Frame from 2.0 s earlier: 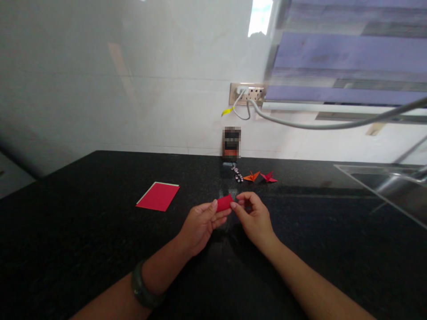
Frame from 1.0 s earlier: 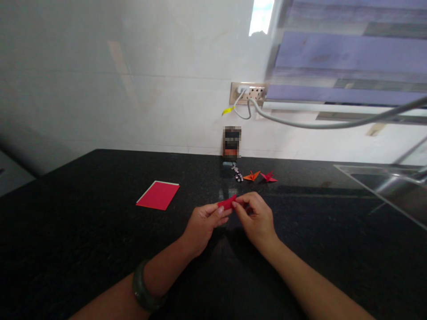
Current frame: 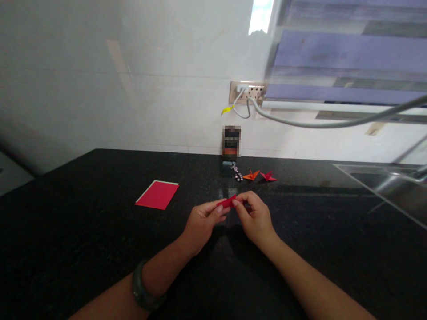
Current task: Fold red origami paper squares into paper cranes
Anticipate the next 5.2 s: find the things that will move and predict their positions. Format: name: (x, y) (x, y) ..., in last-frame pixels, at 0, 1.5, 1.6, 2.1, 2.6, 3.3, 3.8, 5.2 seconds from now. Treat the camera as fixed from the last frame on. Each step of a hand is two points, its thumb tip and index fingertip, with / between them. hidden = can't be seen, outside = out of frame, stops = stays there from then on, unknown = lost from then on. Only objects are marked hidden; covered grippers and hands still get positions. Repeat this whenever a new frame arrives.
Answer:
partly folded red origami paper: (227, 203) (225, 204) (225, 211) (226, 209) (225, 212) (227, 221) (227, 223) (223, 209)
left hand: (226, 207)/(229, 201) (226, 210)/(228, 201) (222, 209)/(228, 201) (220, 202)/(230, 205) (224, 204)/(230, 211) (228, 208)/(231, 218) (229, 210)/(231, 210) (223, 206)/(219, 194)
right hand: (236, 201)/(234, 205) (228, 214)/(219, 219) (233, 210)/(219, 222) (231, 209)/(225, 220) (227, 216)/(225, 229) (228, 206)/(227, 210) (231, 206)/(228, 212) (225, 219)/(229, 218)

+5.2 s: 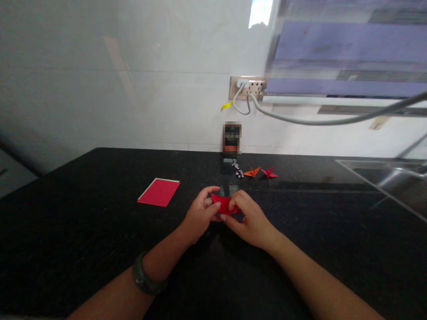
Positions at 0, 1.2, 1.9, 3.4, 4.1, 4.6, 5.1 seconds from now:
left hand: (224, 203)/(220, 191) (234, 215)/(232, 208) (233, 215)/(232, 212) (231, 213)/(231, 209) (230, 213)/(222, 195) (227, 207)/(226, 195) (219, 200)/(221, 205)
right hand: (226, 216)/(230, 214) (228, 207)/(226, 205) (226, 207)/(225, 207) (226, 208)/(225, 214) (231, 204)/(229, 212) (226, 205)/(226, 209) (231, 194)/(232, 206)

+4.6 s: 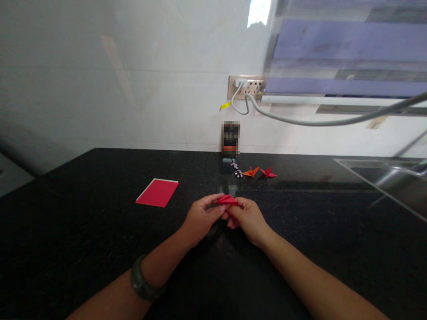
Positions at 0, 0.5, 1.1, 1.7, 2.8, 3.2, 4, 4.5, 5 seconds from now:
partly folded red origami paper: (228, 201) (219, 202) (220, 209) stops
left hand: (225, 207)/(225, 195) (218, 200)/(220, 205) (219, 205)/(221, 212) (222, 200)/(221, 209) (223, 201)/(225, 210) (224, 202)/(226, 211) (224, 203)/(225, 213) (225, 205)/(224, 215) (226, 208)/(225, 217)
right hand: (225, 205)/(225, 210) (230, 194)/(231, 207) (226, 210)/(228, 217) (227, 209)/(228, 221) (228, 213)/(218, 210) (229, 213)/(221, 214) (226, 218)/(218, 215) (226, 221)/(215, 219) (223, 226)/(214, 224)

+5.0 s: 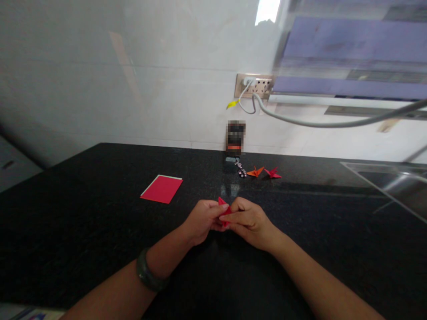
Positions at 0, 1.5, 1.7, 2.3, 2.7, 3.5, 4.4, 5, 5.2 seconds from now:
partly folded red origami paper: (225, 209) (223, 208) (222, 204) (229, 210) (227, 207) (224, 205) (222, 202) (217, 198) (226, 209)
left hand: (231, 206)/(229, 216) (229, 202)/(226, 213) (222, 195)/(223, 205) (227, 203)/(228, 214) (228, 204)/(230, 207) (228, 200)/(228, 205) (228, 201)/(227, 205) (219, 193)/(217, 199) (229, 199)/(230, 210)
right hand: (227, 224)/(218, 222) (225, 236)/(216, 223) (234, 201)/(237, 208) (225, 208)/(233, 220) (224, 212)/(230, 219) (225, 210)/(229, 207) (223, 214)/(229, 221) (231, 200)/(234, 209) (228, 207)/(231, 206)

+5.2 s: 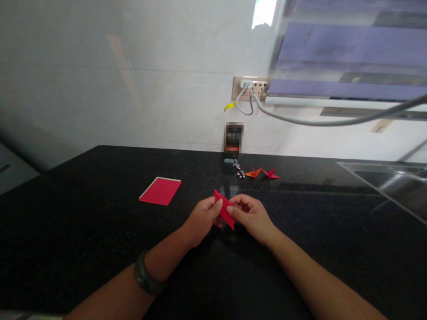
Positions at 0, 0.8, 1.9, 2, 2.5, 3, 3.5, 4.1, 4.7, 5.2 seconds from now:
left hand: (226, 200)/(228, 210) (229, 204)/(232, 204) (226, 208)/(231, 203) (226, 207)/(231, 203) (223, 207)/(230, 202) (224, 207)/(230, 203) (226, 205)/(229, 205) (227, 204)/(230, 206) (230, 210)/(231, 208) (226, 201)/(229, 203)
right hand: (226, 208)/(229, 207) (231, 206)/(230, 199) (231, 204)/(230, 198) (231, 204)/(230, 199) (231, 205)/(228, 198) (233, 204)/(229, 197) (235, 203)/(227, 196) (233, 202)/(228, 198) (234, 202)/(232, 202) (232, 203)/(228, 197)

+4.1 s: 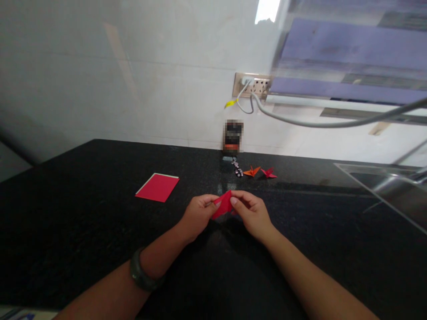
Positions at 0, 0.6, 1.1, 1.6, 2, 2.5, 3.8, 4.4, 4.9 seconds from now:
right hand: (231, 200)/(226, 196) (231, 200)/(229, 201) (229, 201)/(226, 195) (232, 202)/(228, 202) (233, 202)/(229, 205) (230, 202)/(229, 204) (224, 213)/(218, 200) (227, 210)/(218, 206) (229, 210)/(219, 206)

